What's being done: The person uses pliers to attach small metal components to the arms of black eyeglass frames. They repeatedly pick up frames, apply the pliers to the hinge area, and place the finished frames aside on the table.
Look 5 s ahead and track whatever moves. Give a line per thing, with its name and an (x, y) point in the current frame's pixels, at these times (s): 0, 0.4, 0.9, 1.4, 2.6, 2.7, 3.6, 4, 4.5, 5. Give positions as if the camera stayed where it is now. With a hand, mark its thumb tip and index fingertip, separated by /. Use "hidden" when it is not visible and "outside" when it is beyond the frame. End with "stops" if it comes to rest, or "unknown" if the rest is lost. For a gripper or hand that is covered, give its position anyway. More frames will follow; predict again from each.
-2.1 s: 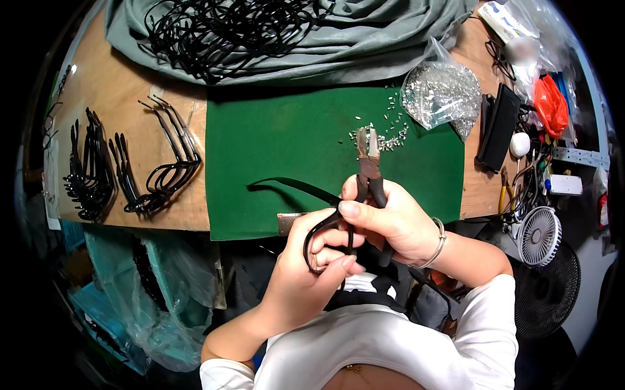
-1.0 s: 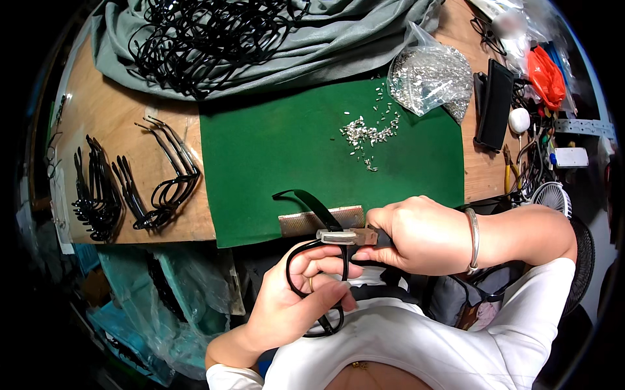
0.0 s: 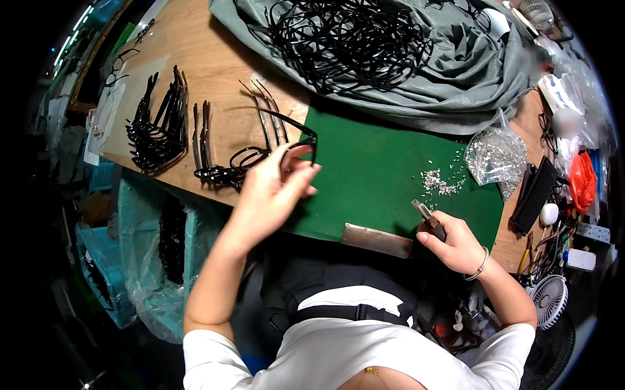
pliers with dark handles: (430, 220) (437, 228) (442, 230) (424, 196) (458, 233) (446, 256) (436, 248) (432, 192) (426, 185) (445, 218)
black eyeglass frame: (296, 151) (256, 154) hidden hidden hidden hidden hidden hidden hidden hidden
black eyeglass frame: hidden hidden (427, 76) (374, 177) (401, 182) (405, 184) (405, 184) (379, 212) (385, 241) (399, 246)
left hand: (307, 171)/(308, 153) (262, 160)/(254, 134) (432, 69)/(421, 66) (386, 253)/(358, 181) (418, 265)/(390, 179) (415, 270)/(393, 179) (410, 260)/(394, 176) (394, 272)/(378, 217) (392, 262)/(392, 252) (404, 270)/(403, 231)
right hand: (420, 236)/(426, 232) (434, 240)/(436, 228) (446, 242)/(449, 218) (430, 209)/(433, 194) (437, 265)/(429, 251) (434, 284)/(429, 272) (431, 272)/(428, 265) (436, 207)/(442, 200) (431, 203)/(439, 196) (422, 229)/(423, 228)

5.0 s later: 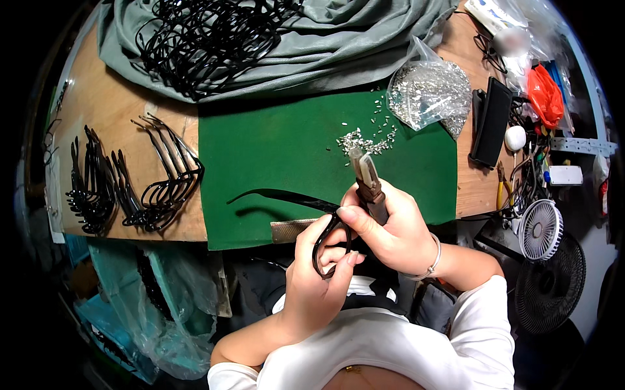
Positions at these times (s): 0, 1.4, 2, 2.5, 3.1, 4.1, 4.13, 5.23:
pliers with dark handles: (371, 190) (368, 242) (370, 191) (371, 187) (365, 186) (362, 182) (358, 181) (366, 197)
black eyeglass frame: (330, 234) (320, 278) (193, 149) (166, 201) hidden hidden hidden hidden
nested stack of black eyeglass frames: (159, 192) (159, 192) (159, 192) (165, 183) (98, 164) hidden hidden hidden
black eyeglass frame: hidden hidden hidden hidden hidden (240, 174) (246, 179) (294, 176)
left hand: (347, 258)/(328, 217) (334, 296)/(338, 249) (212, 159)/(200, 136) (172, 203)/(163, 187) (103, 172)/(105, 154) (284, 240)/(233, 189) (288, 245)/(235, 192) (349, 248)/(279, 182)
right hand: (342, 213)/(348, 209) (366, 265)/(371, 240) (364, 213)/(375, 200) (363, 205)/(374, 196) (358, 206)/(366, 191) (374, 198)/(374, 186) (373, 198)/(374, 186) (344, 234)/(343, 232)

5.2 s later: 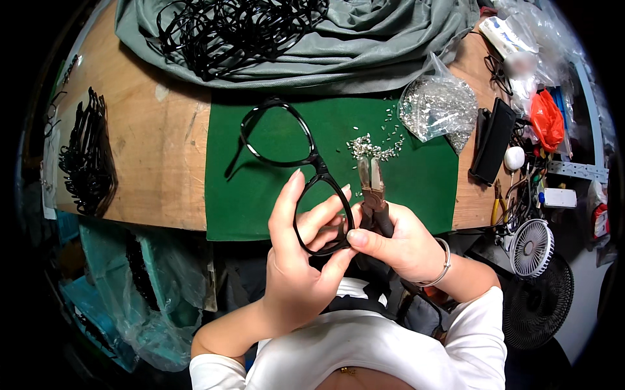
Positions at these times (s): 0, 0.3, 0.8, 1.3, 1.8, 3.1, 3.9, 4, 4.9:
pliers with dark handles: (375, 200) (386, 221) (355, 266) (368, 208) (362, 183) (372, 185) (373, 195) (385, 205) (377, 236)
black eyeglass frame: (308, 173) (287, 177) (307, 185) (293, 193) (293, 219) (328, 262) (322, 277) (317, 278) (323, 279)
left hand: (353, 249)/(294, 176) (339, 272)/(272, 175) (335, 274)/(285, 181) (328, 266)/(281, 191) (316, 280)/(273, 204) (343, 286)/(342, 232) (339, 298)/(337, 239) (334, 301)/(334, 244) (334, 296)/(342, 251)
right hand: (353, 233)/(349, 232) (365, 260)/(359, 254) (351, 292)/(366, 272) (372, 221)/(376, 208) (371, 200)/(374, 188) (350, 228)/(353, 230) (356, 233)/(354, 240) (363, 243)/(364, 246) (374, 260)/(379, 250)

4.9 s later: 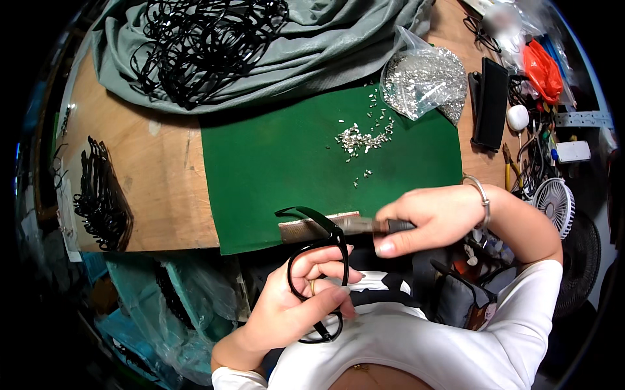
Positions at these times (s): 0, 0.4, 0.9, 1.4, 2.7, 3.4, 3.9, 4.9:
pliers with dark handles: (379, 226) (364, 186) (386, 191) (352, 177) (373, 198) (363, 212) (379, 254) (367, 204)
black eyeglass frame: (321, 278) (186, 197) (175, 206) stops
black eyeglass frame: hidden hidden (279, 34) (245, 175) (293, 170) (295, 180) (288, 186) (279, 225)
left hand: (339, 292)/(342, 247) (205, 206)/(197, 190) (270, 33)/(259, 36) (230, 234)/(223, 184) (352, 257)/(273, 170) (352, 260)/(277, 181) (334, 277)/(264, 187) (320, 277)/(273, 225)
right hand: (377, 252)/(385, 240) (362, 208)/(366, 196) (380, 214)/(383, 201) (370, 186)/(366, 172) (357, 239)/(354, 242) (345, 249)/(348, 247) (373, 279)/(372, 264) (374, 219)/(372, 184)

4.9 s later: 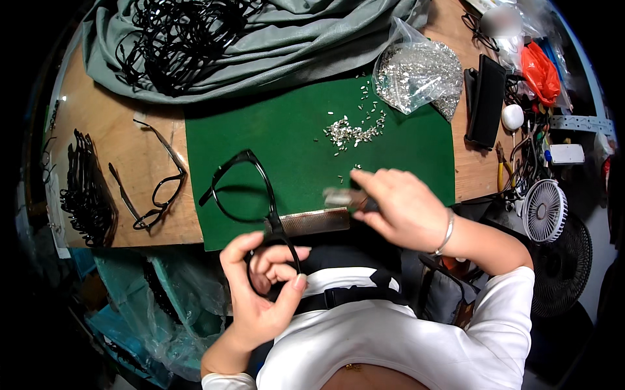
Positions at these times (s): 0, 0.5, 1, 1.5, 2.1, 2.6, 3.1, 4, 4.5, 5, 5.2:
pliers with dark handles: (355, 200) (338, 175) (332, 175) (353, 172) (364, 239) (343, 241) (347, 191) (345, 191) (347, 206) (342, 160) (347, 158)
black eyeglass frame: (263, 222) (295, 234) (316, 234) (320, 231) (299, 274) (303, 276) (255, 240) (152, 193) stops
black eyeglass frame: hidden hidden hidden hidden hidden hidden hidden (179, 56) (218, 105) (241, 182) (267, 183)
left hand: (306, 277)/(257, 223) (311, 264)/(310, 244) (332, 255)/(314, 217) (339, 256)/(318, 213) (314, 293)/(313, 248) (321, 292)/(319, 249) (275, 263)/(264, 217) (199, 66)/(196, 63) (127, 132)/(164, 123) (297, 253)/(222, 187) (325, 270)/(242, 185)
right hand: (363, 215)/(361, 179) (357, 188)/(354, 174) (351, 186)/(349, 173) (323, 205)/(330, 206) (357, 266)/(362, 251) (344, 263)/(358, 243) (344, 210)/(351, 194) (345, 210)/(351, 193) (364, 210)/(357, 176) (354, 176)/(359, 166) (356, 178)/(360, 168)

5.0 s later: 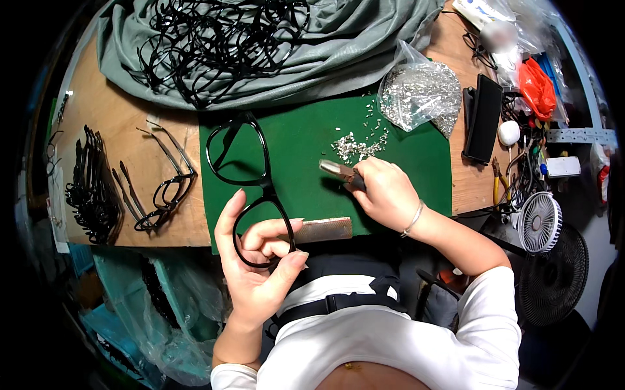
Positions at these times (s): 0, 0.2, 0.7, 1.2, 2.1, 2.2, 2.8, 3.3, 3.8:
pliers with dark handles: (346, 174) (350, 171) (374, 198) (352, 210) (355, 238) (364, 221) (361, 179) (366, 197) (363, 188)
black eyeglass frame: (256, 190) (280, 192) (281, 183) (291, 183) (282, 181) (285, 177) (299, 237) (323, 236) (328, 234)
left hand: (305, 257)/(237, 194) (330, 272)/(258, 193) (342, 239)/(278, 195) (341, 262)/(274, 184) (325, 257)/(270, 182) (325, 254)/(273, 181) (322, 291)/(285, 225) (337, 255)/(320, 217) (345, 253)/(322, 214)
right hand: (356, 188)/(361, 179) (358, 190)/(362, 181) (342, 230)/(347, 222) (341, 254)/(331, 244) (354, 270)/(357, 251) (359, 251)/(358, 232) (370, 194)/(371, 181) (357, 211)/(360, 201) (333, 208)/(336, 206)

